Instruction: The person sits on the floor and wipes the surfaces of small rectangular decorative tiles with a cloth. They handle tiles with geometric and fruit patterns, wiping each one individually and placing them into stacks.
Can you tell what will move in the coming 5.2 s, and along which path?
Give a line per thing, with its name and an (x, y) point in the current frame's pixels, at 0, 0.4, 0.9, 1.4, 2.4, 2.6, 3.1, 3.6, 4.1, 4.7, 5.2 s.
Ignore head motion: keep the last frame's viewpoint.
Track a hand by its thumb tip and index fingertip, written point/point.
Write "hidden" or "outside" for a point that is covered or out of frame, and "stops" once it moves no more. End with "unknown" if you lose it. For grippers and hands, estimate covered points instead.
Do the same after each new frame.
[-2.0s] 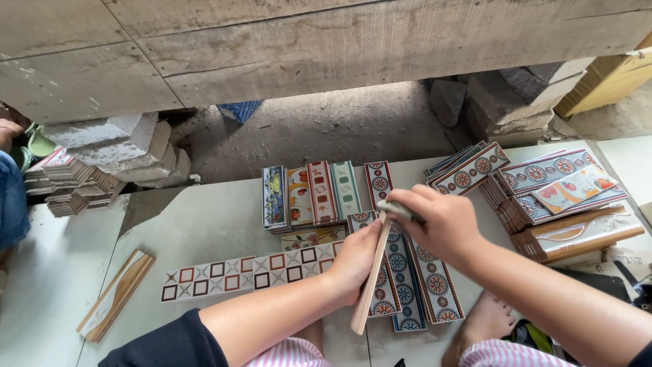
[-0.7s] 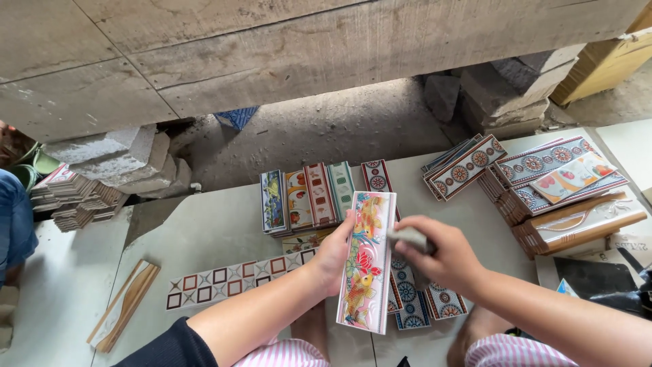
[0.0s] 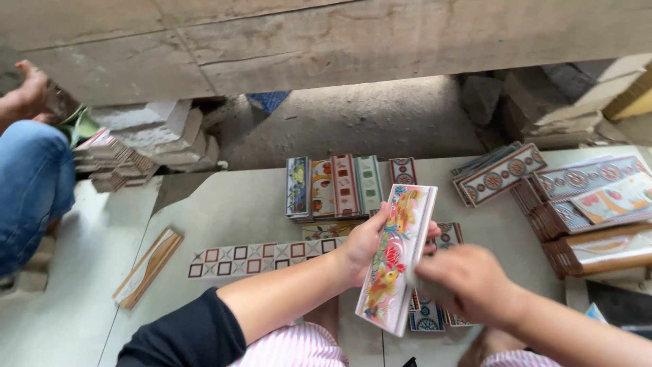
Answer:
pink floral and bird patterned tile: (397, 259) (402, 264) (399, 263) (395, 268) (398, 276) (400, 272) (395, 270) (388, 263) (396, 273) (380, 270) (376, 250)
grey-green wiping cloth: (428, 285) (444, 247) (432, 264) (411, 314) (415, 244) (405, 240) (431, 212) (419, 280) (435, 224) (409, 269) (408, 287)
left hand: (387, 202)/(432, 225) (396, 210)/(424, 233) (391, 209)/(421, 232) (390, 215)/(426, 231) (399, 223)/(428, 240) (397, 216)/(431, 235) (394, 214)/(431, 245) (381, 211)/(420, 238) (400, 216)/(429, 241) (376, 222)/(413, 247) (359, 204)/(399, 218)
right hand: (431, 287)/(418, 271) (443, 240)/(440, 219) (440, 259)/(428, 238) (408, 316)/(395, 299) (414, 242)/(430, 232) (414, 257)/(413, 241) (425, 218)/(449, 213) (417, 288)/(412, 267) (429, 254)/(407, 230) (423, 300)/(380, 276) (419, 274)/(395, 255)

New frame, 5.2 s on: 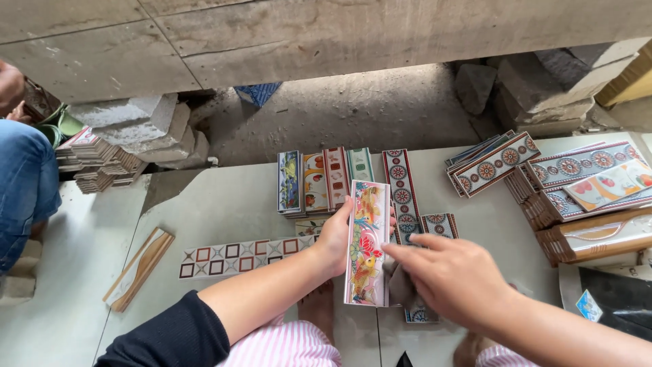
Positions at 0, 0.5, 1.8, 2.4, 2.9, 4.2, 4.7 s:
pink floral and bird patterned tile: (368, 244) (377, 247) (373, 220) (384, 232) (385, 231) (390, 278) (390, 272)
grey-green wiping cloth: (399, 280) (434, 215) (393, 245) (404, 239) (404, 253) (406, 226) (435, 222)
left hand: (348, 197)/(390, 210) (360, 198)/(400, 213) (354, 182)/(395, 187) (361, 184)/(404, 187) (362, 185)/(401, 188) (392, 201)/(423, 214) (420, 229)/(423, 236)
right hand: (410, 267)/(386, 249) (432, 182)/(427, 179) (383, 275)/(383, 245) (401, 234)/(383, 238) (388, 269)/(380, 250) (384, 259)/(425, 180) (433, 199)/(433, 216)

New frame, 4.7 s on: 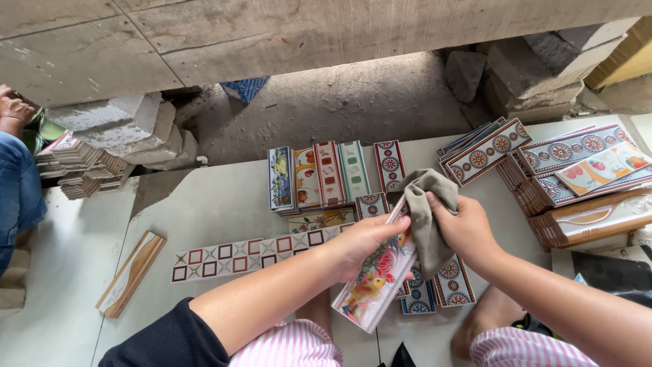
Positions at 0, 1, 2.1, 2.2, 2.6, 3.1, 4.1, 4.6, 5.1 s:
pink floral and bird patterned tile: (384, 267) (279, 198) (275, 187) (275, 187) (273, 182) (272, 176) (273, 186) stops
grey-green wiping cloth: (429, 214) (383, 263) (287, 230) (287, 232) (295, 231) (299, 227) (523, 133) hidden hidden
left hand: (413, 223)/(416, 229) (271, 194)/(273, 189) (292, 206)/(269, 186) (292, 208)/(275, 188) (279, 215)/(263, 189) (284, 215)/(271, 185) (388, 197)/(398, 171) (442, 259)/(440, 251) (441, 265)/(442, 260)
right hand: (427, 191)/(427, 208) (377, 248)/(377, 256) (278, 219)/(291, 205) (280, 222)/(290, 209) (288, 218)/(295, 211) (294, 215)/(300, 207) (514, 146)/(519, 130) (558, 199)/(556, 166) (556, 209)/(573, 187)

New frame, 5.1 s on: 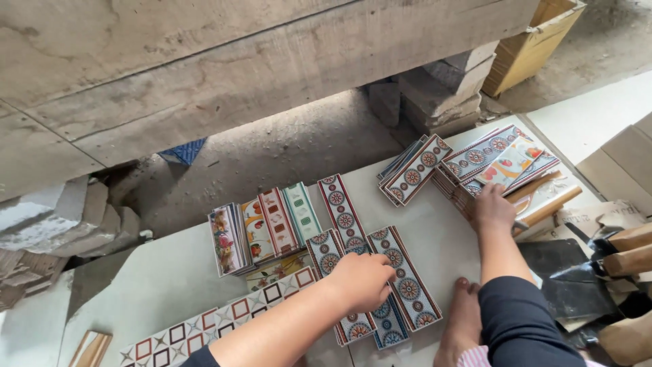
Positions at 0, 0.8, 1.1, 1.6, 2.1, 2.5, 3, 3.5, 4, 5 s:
grey-green wiping cloth: hidden hidden hidden hidden (453, 206) (360, 251) (343, 244) (355, 176) (340, 214) (352, 223)
orange and white fruit patterned tile: (510, 164) (510, 164) (507, 169) (507, 147) (349, 225) (332, 220) (331, 218) (336, 236) (329, 247) (314, 316)
left hand: (390, 286)/(393, 281) (380, 287)/(380, 285) (384, 287)/(385, 286) (377, 258)/(364, 224) (321, 187)/(390, 191) (312, 192)/(358, 194) (307, 202)/(359, 201) (326, 205)/(372, 217) (323, 213)/(362, 235) (326, 246)/(357, 276)
right hand: (487, 205)/(495, 183) (493, 202)/(490, 201) (495, 200)/(488, 179) (516, 150)/(521, 156) (381, 246)/(370, 228) (332, 267)/(340, 191) (315, 288)/(311, 235) (341, 204)/(348, 158) (341, 259)/(324, 221) (341, 253)/(335, 214)

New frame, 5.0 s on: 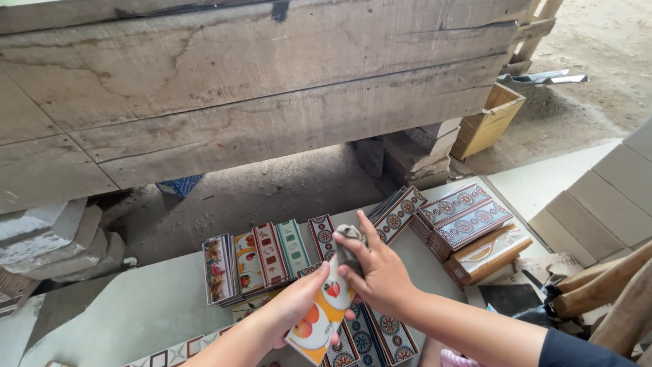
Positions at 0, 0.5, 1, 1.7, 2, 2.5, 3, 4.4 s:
grey-green wiping cloth: (349, 245) (369, 241) (370, 245) (378, 229) (386, 231) (378, 257) (361, 287) (363, 281)
orange and white fruit patterned tile: (328, 301) (338, 306) (337, 294) (338, 283) (335, 283) (333, 292) (328, 285) (330, 283)
left hand: (330, 261)/(352, 289) (340, 269)/(365, 287) (331, 269)/(351, 266) (323, 255)/(365, 264) (321, 254)/(363, 262) (320, 261)/(359, 278) (313, 260)/(347, 278) (333, 284)/(343, 261)
right hand: (340, 269)/(336, 237) (351, 245)/(359, 236) (361, 239)/(359, 235) (373, 245)/(381, 211) (381, 238)/(380, 219) (375, 258)/(364, 255) (352, 294)/(351, 290) (369, 291)/(336, 291)

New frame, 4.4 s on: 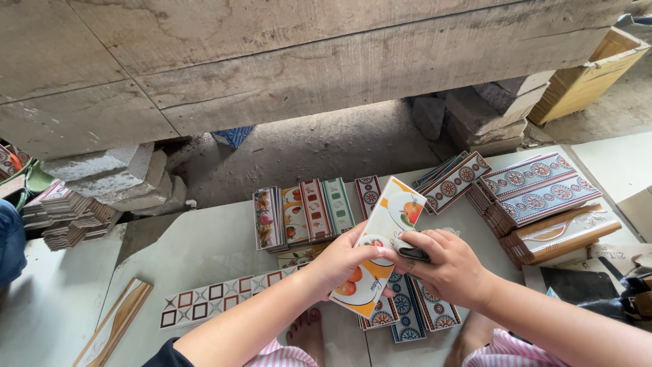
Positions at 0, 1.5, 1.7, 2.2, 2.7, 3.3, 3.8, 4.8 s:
grey-green wiping cloth: (416, 249) (417, 250) (417, 248) (441, 233) (445, 226) (444, 226) (446, 226) (450, 224)
orange and white fruit patterned tile: (380, 247) (379, 253) (384, 259) (391, 257) (392, 247) (387, 252) (389, 255) (395, 262)
left hand: (385, 250)/(396, 226) (377, 250)/(388, 236) (380, 256)/(389, 233) (370, 232)/(373, 207) (380, 253)/(381, 249) (377, 252)/(374, 253) (378, 252)/(376, 253) (382, 251)/(384, 245)
right hand: (421, 260)/(386, 256) (407, 270)/(386, 258) (404, 263)/(392, 258) (418, 259)/(397, 247) (400, 251)/(402, 250) (388, 258)/(402, 257) (391, 261)/(404, 258) (403, 260)/(406, 260)

